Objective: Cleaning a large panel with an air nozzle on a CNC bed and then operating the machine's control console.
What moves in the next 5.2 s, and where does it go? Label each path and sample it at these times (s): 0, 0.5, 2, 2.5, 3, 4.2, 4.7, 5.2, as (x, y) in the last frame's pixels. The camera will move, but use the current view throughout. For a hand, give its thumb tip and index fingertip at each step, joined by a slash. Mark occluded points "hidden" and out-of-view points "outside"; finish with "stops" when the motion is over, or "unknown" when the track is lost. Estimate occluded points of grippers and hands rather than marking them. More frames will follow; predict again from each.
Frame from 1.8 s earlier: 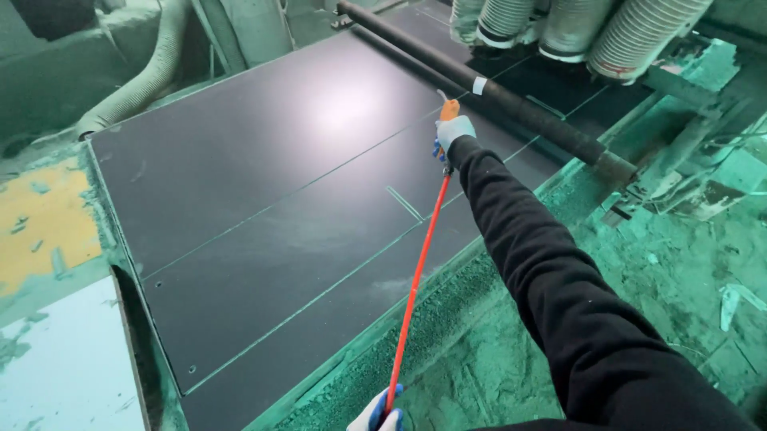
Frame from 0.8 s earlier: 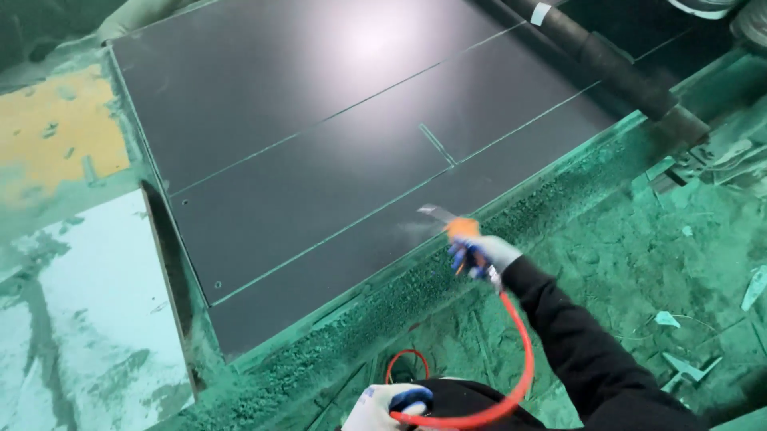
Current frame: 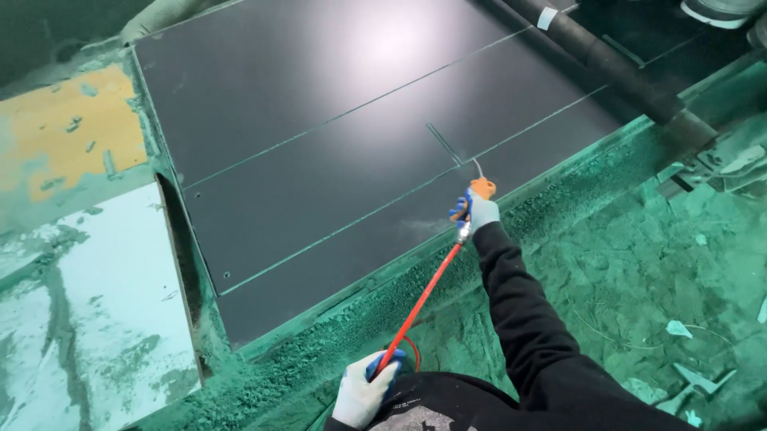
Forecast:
orange air blow gun: (481, 192) (513, 205) (318, 202) (413, 296) (448, 388) outside outside outside
red air hose: (419, 304) (444, 305) (329, 344) outside outside outside outside outside
left hand: (394, 366)/(402, 358) (401, 361)/(406, 356) outside/(313, 426) outside outside outside outside outside
right hand: (466, 188)/(460, 197) (497, 203)/(491, 209) (317, 228)/(321, 223) (401, 305)/(404, 293) (424, 392)/(404, 392) outside outside outside

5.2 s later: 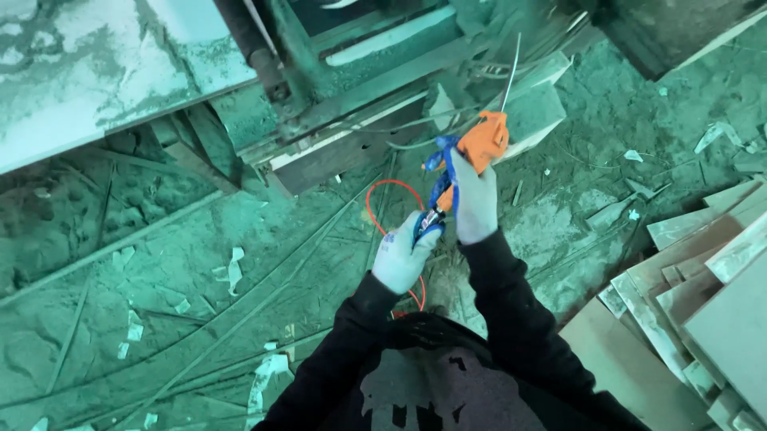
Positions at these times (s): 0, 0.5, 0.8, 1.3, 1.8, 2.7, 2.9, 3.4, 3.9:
orange air blow gun: (482, 144) (457, 194) (496, 188) (607, 179) (631, 186) (496, 222) (469, 240) (475, 255) (489, 265)
red air hose: (373, 211) (392, 210) (411, 206) (471, 214) (506, 228) (447, 262) (415, 256) (386, 280) (414, 271)
left hand: (441, 231)/(432, 226) (454, 264)/(451, 262) (458, 275)/(454, 277) (543, 277)/(531, 284) (559, 284)/(547, 286) (499, 304)/(496, 311) (489, 315)/(481, 319) (477, 326)/(478, 333) (489, 335)/(489, 350)
right hand: (456, 154)/(449, 149) (441, 198)/(428, 200) (483, 188)/(452, 194) (591, 180)/(564, 183) (616, 185)/(589, 191) (478, 236)/(472, 255) (451, 256)/(456, 275) (455, 269)/(447, 274) (465, 275)/(460, 291)

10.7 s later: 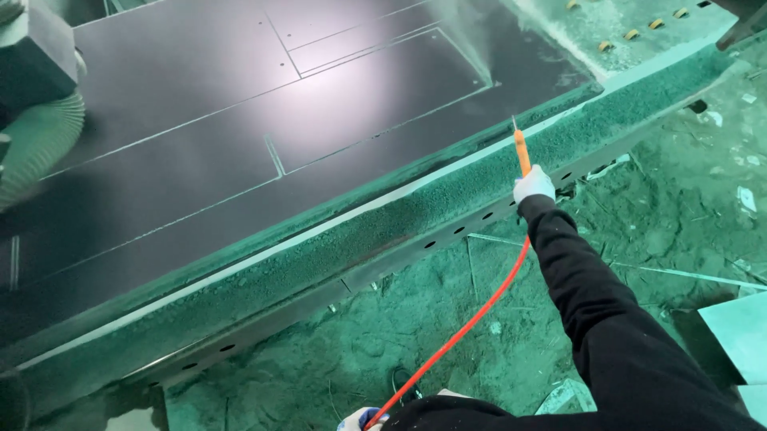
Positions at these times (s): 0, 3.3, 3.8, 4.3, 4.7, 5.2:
orange air blow gun: (523, 156) (19, 378) (74, 333) outside outside outside
red air hose: (467, 326) outside outside outside outside outside
right hand: (516, 177)/(527, 174) (2, 395)/(18, 402) (59, 357)/(68, 356) outside outside outside

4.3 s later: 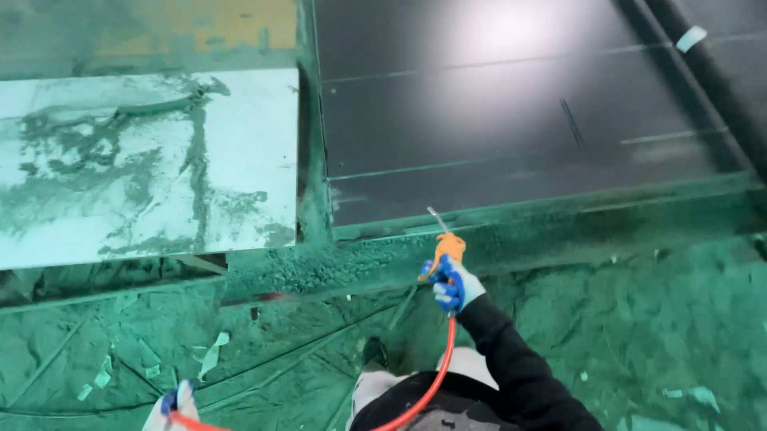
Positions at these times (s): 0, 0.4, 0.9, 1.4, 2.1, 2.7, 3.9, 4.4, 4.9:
orange air blow gun: (448, 251) (541, 241) (457, 249) (490, 245) (407, 253) (381, 249) (386, 128) (466, 119) (593, 206)
red air hose: (413, 409) (380, 350) (356, 414) (376, 388) outside outside (342, 300) (367, 272) (497, 350)
left hand: (184, 380)/(188, 383) (244, 355)/(243, 363) (245, 350)/(249, 353) (258, 357)/(258, 364) (241, 376)/(250, 381) (243, 381)/(251, 386) unknown
right hand: (447, 253)/(429, 263) (529, 238)/(507, 242) (452, 252)/(436, 262) (481, 245)/(464, 252) (403, 257)/(390, 271) (376, 254)/(366, 269) (378, 134)/(374, 149) (449, 127)/(446, 136) (580, 213)/(572, 226)

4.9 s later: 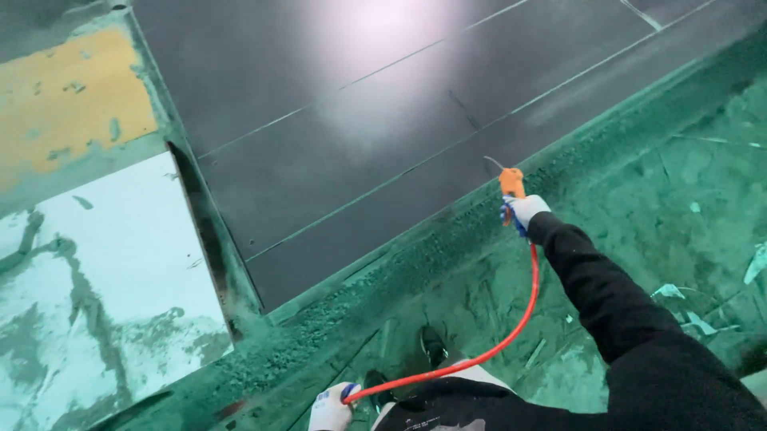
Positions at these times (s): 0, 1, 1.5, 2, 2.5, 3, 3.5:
orange air blow gun: (512, 186) (636, 75) (619, 16) (577, 107) (470, 88) (368, 145) (424, 243)
red air hose: (479, 359) (527, 258) (537, 221) (551, 267) (517, 280) (418, 321) (384, 430)
right hand: (503, 195)/(501, 210) (608, 85)/(628, 95) (597, 32)/(616, 39) (569, 115)/(581, 128) (465, 100)/(471, 115) (365, 159)/(373, 174) (414, 251)/(421, 272)

